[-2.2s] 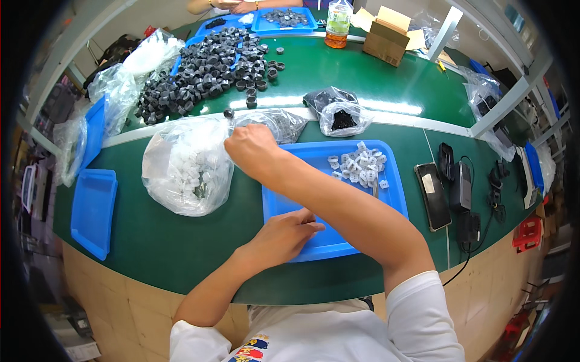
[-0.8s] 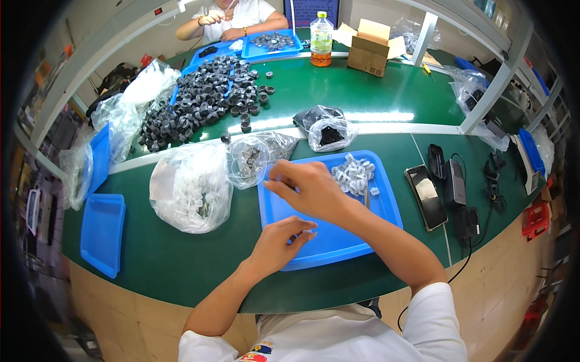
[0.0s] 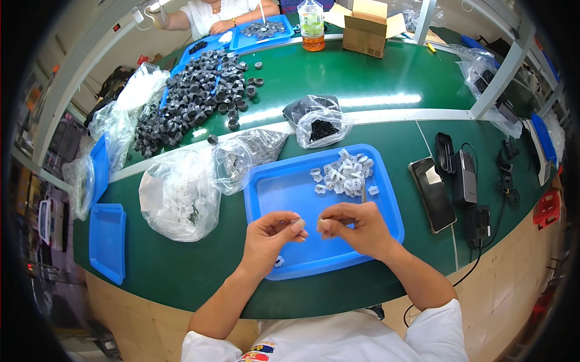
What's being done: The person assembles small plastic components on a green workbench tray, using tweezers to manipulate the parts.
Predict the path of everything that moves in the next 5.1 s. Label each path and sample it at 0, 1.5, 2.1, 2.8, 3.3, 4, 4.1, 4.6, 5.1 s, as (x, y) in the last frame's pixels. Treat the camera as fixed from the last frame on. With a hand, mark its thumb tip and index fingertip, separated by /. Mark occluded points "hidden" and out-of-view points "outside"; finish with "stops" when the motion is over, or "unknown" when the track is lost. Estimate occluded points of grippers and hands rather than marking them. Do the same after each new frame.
left hand: (299, 226)/(299, 217) (299, 233)/(302, 219) (297, 229)/(302, 217) (298, 230)/(305, 220) (298, 229)/(303, 217) (226, 163)/(226, 154) (235, 165)/(235, 157) (230, 162)/(231, 161) (283, 229)/(279, 207)
right hand: (324, 223)/(319, 215) (317, 229)/(316, 235) (317, 228)/(313, 231) (315, 229)/(313, 231) (314, 231)/(314, 225) (334, 204)/(333, 181) (330, 207)/(329, 187) (322, 217)/(322, 205) (310, 241)/(304, 219)

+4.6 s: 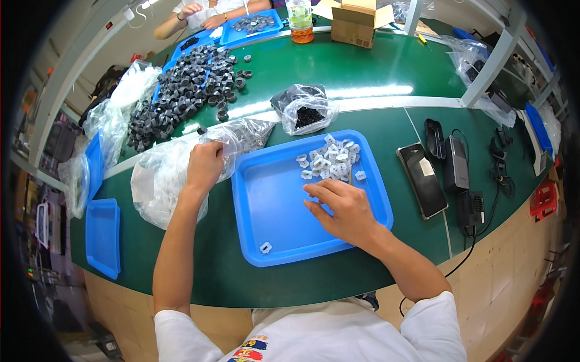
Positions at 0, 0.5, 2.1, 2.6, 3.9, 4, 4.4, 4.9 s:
small white plastic insert: hidden hidden (284, 219) (293, 208) (285, 207) (291, 212) stops
tiny metal contact: hidden (280, 220) (295, 216) (294, 205) (301, 212) (299, 208) (294, 212) hidden
left hand: (220, 153)/(221, 151) (270, 215)/(265, 192) (280, 216)/(280, 212) (285, 211)/(285, 200) (278, 210)/(280, 201) (282, 213)/(285, 205) (283, 214)/(286, 205) (285, 218)/(285, 207)
right hand: (309, 202)/(308, 191) (297, 226)/(290, 204) (300, 214)/(291, 209) (303, 210)/(294, 200) (307, 216)/(305, 211) (308, 214)/(306, 207) (310, 221)/(301, 211) (308, 218)/(299, 207)

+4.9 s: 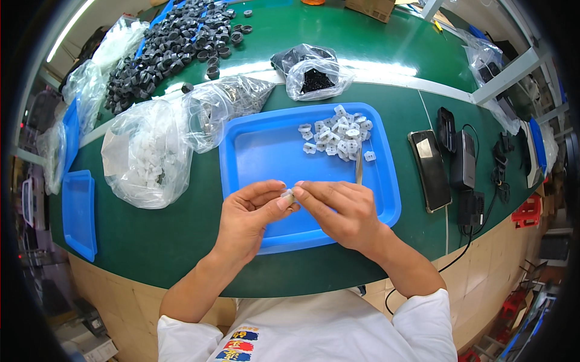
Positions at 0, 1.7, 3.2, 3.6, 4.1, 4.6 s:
small white plastic insert: (288, 195) (296, 198) (296, 202) (297, 200) (304, 201) hidden
right hand: (310, 202)/(302, 189) (306, 203)/(301, 201) (304, 203)/(301, 207) (306, 202)/(303, 201) (305, 211)/(303, 192) (318, 184)/(324, 174)

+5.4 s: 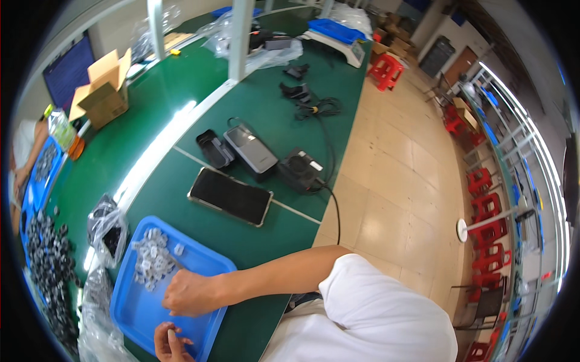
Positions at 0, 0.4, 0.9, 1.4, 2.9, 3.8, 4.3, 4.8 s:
small white plastic insert: hidden hidden hidden hidden hidden hidden (155, 298) (165, 316)
round dark grey plastic cap: (81, 309) (81, 309) (81, 309) (81, 309) (81, 309) (80, 300) (115, 315) (173, 329)
clear bag of white plastic parts: (98, 342) (98, 342) (98, 342) (98, 342) hidden outside stops
left hand: (172, 331)/(170, 324) (170, 330)/(168, 322) (177, 331)/(175, 325) (184, 329)/(179, 321) outside (84, 300)/(78, 290) (118, 334)/(119, 328) (182, 338)/(164, 324)
right hand: (179, 312)/(181, 303) (176, 314)/(178, 303) (178, 310)/(182, 303) (172, 280)/(162, 264) (168, 299)/(147, 288) (159, 279)/(153, 272) (157, 301)/(144, 291) (173, 318)/(160, 312)

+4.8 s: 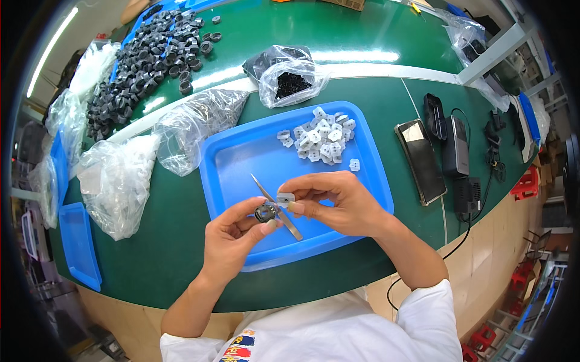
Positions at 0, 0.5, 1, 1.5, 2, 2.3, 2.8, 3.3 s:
small white plastic insert: (285, 198) (283, 208) (281, 216) (283, 214) (285, 211) (279, 216) (279, 214) (274, 211)
round dark grey plastic cap: (265, 213) (270, 222) (265, 224) (259, 233) (258, 214) (273, 211) stops
left hand: (269, 230)/(264, 201) (274, 237)/(267, 208) (271, 234)/(266, 210) (269, 235)/(258, 215) (249, 216)/(254, 200) (263, 221)/(264, 202) (261, 217)/(266, 201) (259, 215)/(264, 200)
right hand: (294, 207)/(282, 190) (292, 216)/(278, 203) (292, 223)/(277, 204) (292, 224)/(279, 210) (292, 215)/(284, 203) (289, 221)/(282, 209) (290, 215)/(287, 206) (291, 212)/(286, 204)

